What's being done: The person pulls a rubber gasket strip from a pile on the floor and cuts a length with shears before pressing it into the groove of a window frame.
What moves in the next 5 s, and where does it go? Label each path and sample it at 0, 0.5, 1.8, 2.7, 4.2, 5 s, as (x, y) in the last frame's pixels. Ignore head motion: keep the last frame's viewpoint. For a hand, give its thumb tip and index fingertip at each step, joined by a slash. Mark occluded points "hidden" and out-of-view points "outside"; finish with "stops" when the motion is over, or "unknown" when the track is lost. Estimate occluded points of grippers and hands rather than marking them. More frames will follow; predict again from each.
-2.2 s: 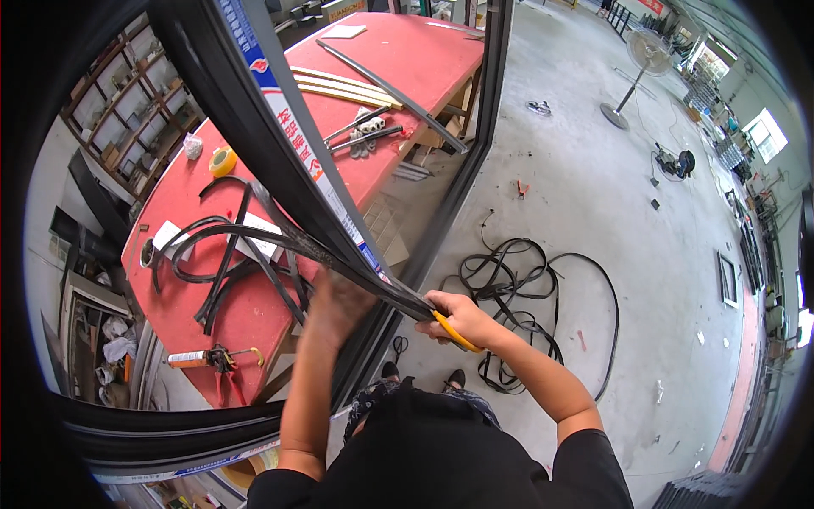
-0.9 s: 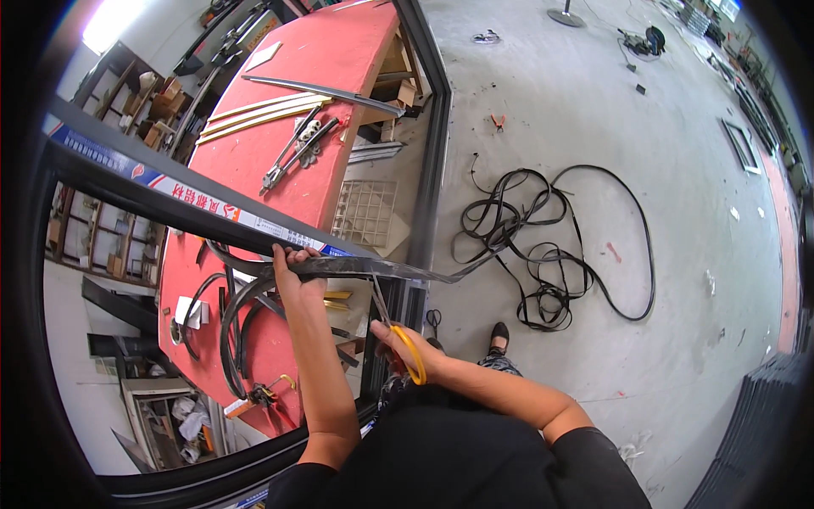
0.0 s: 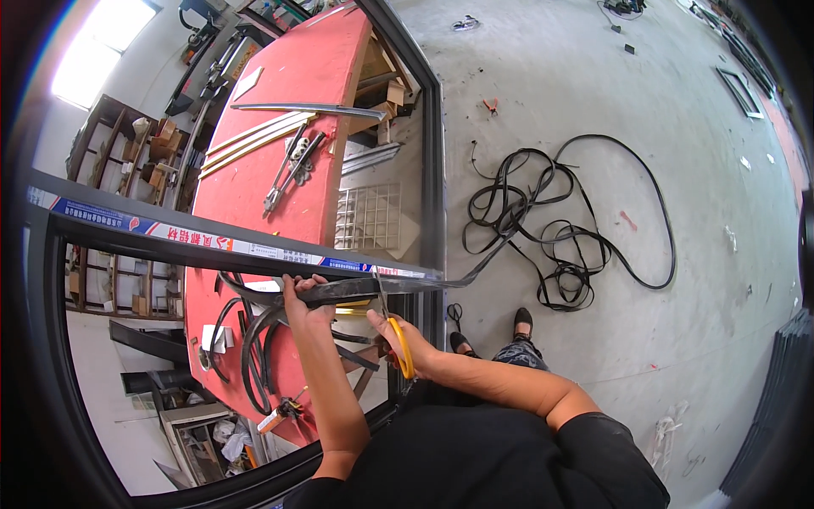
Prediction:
shears with yellow and red handles: (393, 328) (400, 327) (415, 313) (440, 321) (330, 324) (333, 322)
black rubber gasket strip: (318, 293) (325, 297) (325, 297) (288, 360) (152, 340) (284, 355)
left hand: (283, 274)/(293, 283) (293, 277)/(303, 288) (292, 276)/(301, 293) (263, 355)/(276, 356) (135, 354)/(141, 340) (276, 365)/(278, 357)
right hand: (372, 309)/(371, 326) (380, 312)/(375, 322) (401, 295)/(401, 315) (415, 327)/(412, 309) (319, 334)/(314, 315) (318, 332)/(316, 311)

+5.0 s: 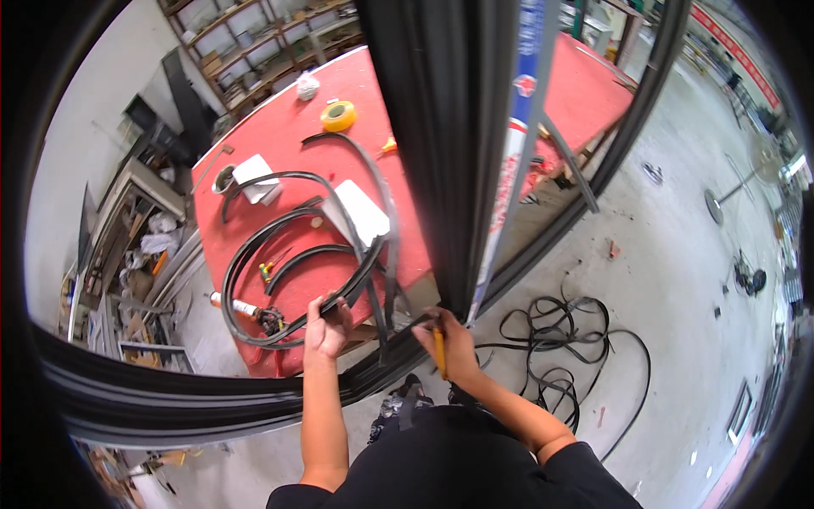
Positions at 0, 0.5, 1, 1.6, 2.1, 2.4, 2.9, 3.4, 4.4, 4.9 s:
shears with yellow and red handles: (438, 341) (423, 338) (436, 361) (452, 365) (421, 364) (428, 363) (431, 362) (404, 360) (383, 391) (397, 365)
black rubber gasket strip: (337, 300) (371, 337) (387, 345) (380, 345) (367, 346) (371, 345) (374, 346) (349, 372) (344, 391) (342, 386)
left hand: (318, 299)/(328, 297) (345, 344)/(376, 359) (398, 359)/(396, 327) (387, 348)/(393, 331) (380, 353)/(373, 332) (383, 348)/(373, 328) (379, 354)/(380, 336) (378, 385)/(376, 369) (371, 411)/(382, 405) (364, 400)/(371, 405)
right hand: (414, 333)/(428, 312) (388, 327)/(403, 306) (396, 360)/(404, 328) (436, 380)/(445, 332) (414, 378)/(427, 328) (416, 380)/(431, 330) (419, 388)/(427, 332) (416, 382)/(402, 325) (404, 405)/(394, 362) (406, 380)/(406, 345)

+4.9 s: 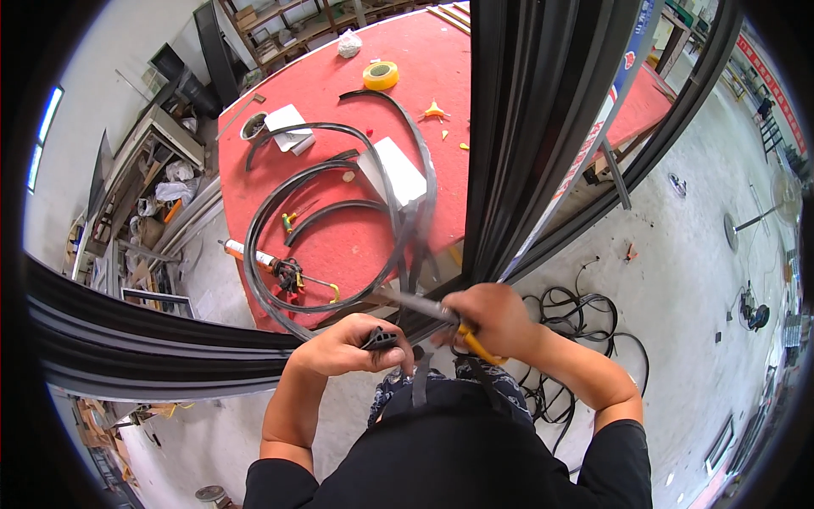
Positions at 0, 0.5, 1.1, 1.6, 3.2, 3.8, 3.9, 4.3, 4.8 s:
shears with yellow and red handles: (454, 321) (421, 298) (322, 249) stops
black rubber gasket strip: (379, 341) (345, 346) (299, 353) (393, 235) (472, 248) (432, 177) (433, 156) (526, 153) (528, 144)
left hand: (403, 359)/(407, 365) (374, 341)/(376, 343) (318, 335)/(322, 332) (376, 272)/(327, 228) (493, 293)/(508, 296) (427, 224)/(392, 174) (434, 171)/(421, 142) (500, 115)/(534, 133) (512, 88)/(545, 128)
right hand: (441, 343)/(448, 305) (408, 295)/(425, 305) (346, 322)/(332, 302) (379, 239)/(375, 225) (522, 215)/(499, 207) (429, 190)/(441, 132) (444, 197)/(454, 139) (505, 227)/(545, 160) (629, 146)/(663, 107)

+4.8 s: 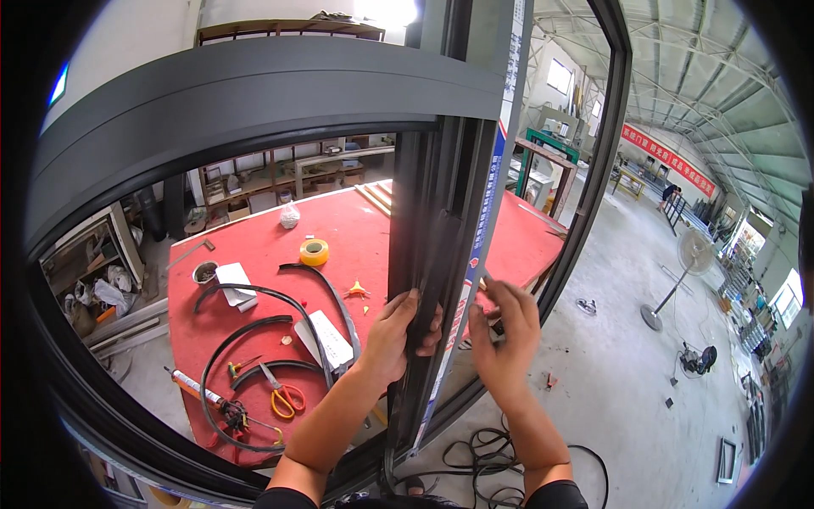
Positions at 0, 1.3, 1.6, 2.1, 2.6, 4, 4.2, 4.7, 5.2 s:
black rubber gasket strip: (422, 318) (442, 266) (450, 261) (449, 265) (445, 261) (411, 292) (420, 302) (431, 288) (429, 290)
left hand: (412, 288)/(432, 308) (437, 231)/(457, 256) (447, 229)/(457, 257) (448, 226)/(454, 255) (447, 227)/(452, 257) (416, 304)/(405, 319) (426, 316)/(413, 330) (435, 299)/(428, 323) (439, 303)/(432, 325)
right hand: (476, 309)/(492, 283) (464, 178)/(518, 148) (463, 174)/(511, 145) (469, 161)/(509, 144) (463, 198)/(507, 171) (457, 215)/(477, 209) (459, 215)/(480, 211) (450, 224)/(478, 216) (451, 216)/(518, 181)

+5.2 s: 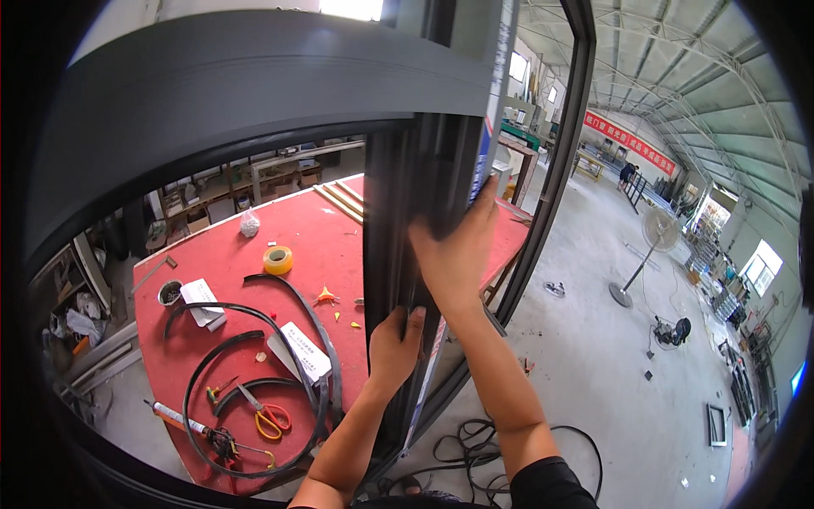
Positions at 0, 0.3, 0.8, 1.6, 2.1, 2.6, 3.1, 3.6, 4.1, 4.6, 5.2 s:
black rubber gasket strip: (410, 299) (416, 300) (416, 290) (429, 261) (417, 266) (411, 296) (424, 268) (423, 272) (425, 265) (431, 267) (418, 285)
left hand: (419, 310)/(414, 333) (423, 311)/(415, 335) (422, 301)/(420, 320) (431, 268)/(422, 285) (433, 305)/(408, 270) (401, 309)/(410, 279) (441, 296)/(419, 261) (434, 300)/(411, 263) (439, 293)/(419, 259) (437, 302)/(414, 260) (428, 320)/(412, 285)
right hand: (428, 220)/(499, 179) (432, 218)/(501, 178) (435, 225)/(492, 185) (445, 240)/(461, 231) (438, 196)/(493, 158) (459, 190)/(496, 160) (439, 179)/(510, 140) (438, 186)/(510, 136) (450, 197)/(506, 153) (456, 185)/(502, 157) (447, 187)/(484, 163)

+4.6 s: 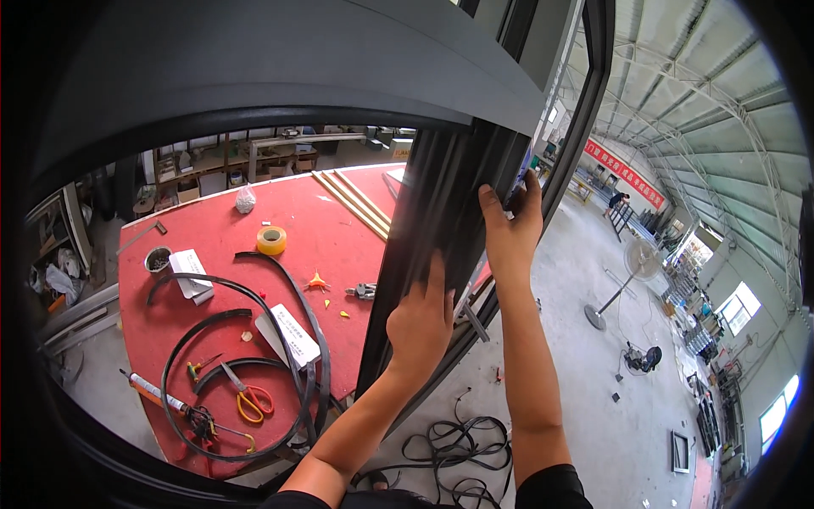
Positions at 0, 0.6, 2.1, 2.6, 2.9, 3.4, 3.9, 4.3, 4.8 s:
black rubber gasket strip: (448, 261) (433, 277) (421, 299) (416, 308) (412, 319) (410, 331) (406, 339) (403, 349) (401, 351)
left hand: (446, 295)/(431, 253) (434, 312)/(425, 276) (427, 327)/(416, 310) (423, 336)/(409, 320) (417, 346)/(405, 332) (411, 357)/(399, 347) (410, 355)/(398, 349) (404, 370)/(393, 361) (402, 374)/(391, 365)
right hand: (483, 188)/(524, 169) (476, 189)/(508, 172) (454, 267)/(483, 239) (442, 282)/(474, 255) (438, 292)/(469, 263) (429, 311)/(464, 282) (423, 322)/(453, 300) (421, 329)/(449, 308) (416, 343)/(442, 319)

